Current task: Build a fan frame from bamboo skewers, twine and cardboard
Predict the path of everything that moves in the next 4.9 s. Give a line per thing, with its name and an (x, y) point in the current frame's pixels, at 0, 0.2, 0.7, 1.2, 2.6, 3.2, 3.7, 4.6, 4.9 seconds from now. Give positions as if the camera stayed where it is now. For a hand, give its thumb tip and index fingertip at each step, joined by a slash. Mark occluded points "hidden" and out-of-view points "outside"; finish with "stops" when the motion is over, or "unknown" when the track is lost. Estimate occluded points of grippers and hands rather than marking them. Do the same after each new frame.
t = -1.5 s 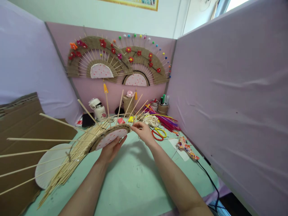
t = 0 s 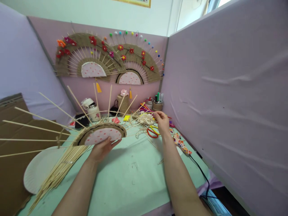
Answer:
cardboard and skewer fan frame: (100, 131) (102, 132) (100, 131) (100, 132) (128, 145) (130, 147) (130, 147) (127, 143) (122, 145)
jute twine strand: (152, 113) (154, 112) (155, 113) (151, 115) (141, 122) (138, 122) (137, 123) (134, 131) (131, 133)
left hand: (111, 136)/(112, 130) (112, 138)/(113, 131) (111, 137)/(112, 130) (111, 137)/(112, 128) (119, 139)/(123, 133) (121, 141)/(126, 134) (122, 141)/(126, 135) (114, 134)/(113, 128) (113, 135)/(114, 132)
right hand: (155, 113)/(154, 113) (156, 112)/(156, 113) (157, 113)/(156, 113) (152, 114)/(153, 116) (141, 121)/(141, 121) (137, 122)/(138, 121) (136, 122)/(138, 122) (126, 131)/(127, 132) (124, 134)/(124, 133)

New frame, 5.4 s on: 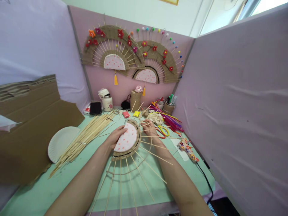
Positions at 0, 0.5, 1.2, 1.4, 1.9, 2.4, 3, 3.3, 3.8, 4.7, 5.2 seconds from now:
jute twine strand: (144, 122) (144, 123) (145, 125) (146, 124) (147, 125) (147, 123) (146, 121) (146, 121) (146, 121) (148, 130) (148, 130)
right hand: (141, 124)/(143, 121) (143, 122)/(143, 123) (146, 121)/(147, 124) (147, 121)/(149, 125) (146, 122)/(149, 124) (145, 122)/(147, 122) (145, 121)/(145, 121) (144, 121)/(145, 121) (144, 121)/(144, 121) (184, 148)/(187, 146) (183, 148)/(187, 146)

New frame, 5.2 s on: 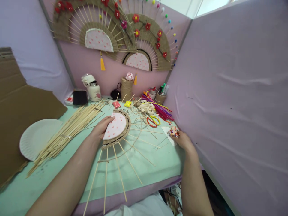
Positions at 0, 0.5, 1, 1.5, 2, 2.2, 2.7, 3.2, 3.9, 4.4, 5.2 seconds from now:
cardboard and skewer fan frame: (120, 130) (120, 132) (123, 136) (122, 136) (122, 136) (122, 136) (122, 136) (122, 136) (121, 134) (121, 133) (125, 137)
floral hot glue gun: (175, 133) (182, 122) (158, 109) (147, 109) (146, 109) (146, 109) (146, 109) (146, 109) (167, 111) (169, 131) (171, 132)
jute twine strand: (140, 122) (140, 122) (140, 122) (140, 122) (140, 122) (140, 122) (140, 122) (140, 122) (140, 122) (140, 122) (138, 112)
left hand: (115, 119)/(115, 118) (119, 121)/(118, 120) (123, 123)/(122, 121) (123, 123)/(122, 121) (123, 122)/(122, 120) (123, 122)/(121, 121) (123, 122)/(121, 121) (122, 122)/(121, 121) (120, 121)/(119, 119) (118, 120)/(118, 118) (124, 123)/(124, 121)
right hand: (172, 135)/(175, 134) (182, 123)/(180, 124) (154, 112)/(161, 116) (144, 113)/(153, 116) (143, 113)/(153, 116) (143, 113)/(152, 116) (143, 113)/(152, 116) (143, 113)/(154, 116) (165, 115)/(167, 117) (170, 130)/(170, 124) (135, 112)/(136, 114)

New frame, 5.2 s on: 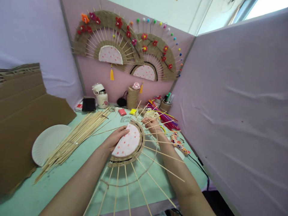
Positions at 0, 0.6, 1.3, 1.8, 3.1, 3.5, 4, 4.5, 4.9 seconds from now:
cardboard and skewer fan frame: (130, 146) (130, 145) (129, 145) (128, 144) (117, 133) (111, 128) (110, 123) (111, 119) (112, 120)
jute twine strand: (144, 121) (146, 121) (149, 121) (151, 120) (148, 120) (147, 120) (141, 122) (140, 123) (138, 124)
left hand: (131, 131)/(130, 129) (130, 131)/(130, 129) (131, 130)/(130, 128) (129, 130)/(129, 127) (122, 126)/(126, 120) (114, 124)/(121, 120) (117, 125)/(124, 120) (122, 132)/(126, 121) (126, 123)/(128, 125)
right hand: (142, 120)/(142, 122) (143, 121)/(144, 123) (146, 119)/(146, 121) (148, 120)/(149, 122) (148, 120)/(148, 121) (147, 120)/(145, 122) (140, 124)/(139, 122) (138, 125)/(137, 123) (137, 126)/(136, 126)

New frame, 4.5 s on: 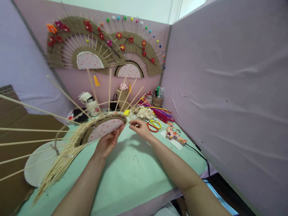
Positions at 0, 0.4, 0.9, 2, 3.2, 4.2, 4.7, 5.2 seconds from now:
cardboard and skewer fan frame: (102, 125) (102, 127) (94, 122) (88, 119) (90, 119) (91, 121) (95, 125) (104, 132)
floral hot glue gun: (174, 134) (174, 134) (174, 134) (174, 134) (174, 134) (172, 133) (175, 125) (163, 131)
jute twine strand: (130, 124) (129, 126) (128, 127) (141, 121) (150, 120) (135, 128) stops
left hand: (115, 136)/(118, 125) (117, 127)/(120, 128) (112, 126)/(112, 131) (106, 124)/(105, 122) (107, 125)/(107, 124) (111, 126)/(109, 125) (115, 127)/(113, 125) (121, 132)/(117, 127)
right hand: (130, 126)/(129, 125) (128, 127)/(129, 128) (129, 128)/(129, 130) (143, 123)/(144, 120) (155, 119)/(153, 117) (172, 137)/(172, 132) (175, 128)/(174, 126) (157, 133)/(162, 138)

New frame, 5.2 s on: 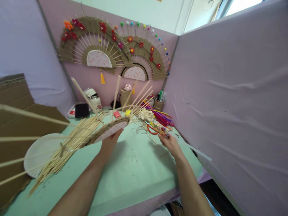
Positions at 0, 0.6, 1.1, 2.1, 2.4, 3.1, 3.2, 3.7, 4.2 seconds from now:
cardboard and skewer fan frame: (108, 128) (110, 132) (109, 130) (109, 130) (110, 130) (107, 126) (105, 126) (102, 122) (103, 122)
floral hot glue gun: (164, 133) (150, 128) (151, 128) (151, 129) (151, 129) (151, 129) (154, 130) (172, 138) (175, 139)
jute twine strand: (140, 127) (140, 127) (140, 127) (140, 127) (140, 127) (140, 127) (140, 127) (140, 127) (145, 118)
left hand: (123, 131)/(120, 126) (125, 131)/(125, 127) (126, 131)/(125, 127) (126, 131)/(125, 129) (126, 131)/(125, 129) (124, 129)/(123, 127) (122, 128)/(121, 125) (119, 126)/(118, 125) (120, 126)/(118, 125)
right hand: (158, 135)/(162, 140) (146, 129)/(146, 135) (147, 128)/(145, 135) (147, 129)/(147, 138) (146, 129)/(147, 139) (146, 130)/(148, 139) (150, 130)/(151, 140) (173, 141)/(173, 137) (147, 117)/(148, 116)

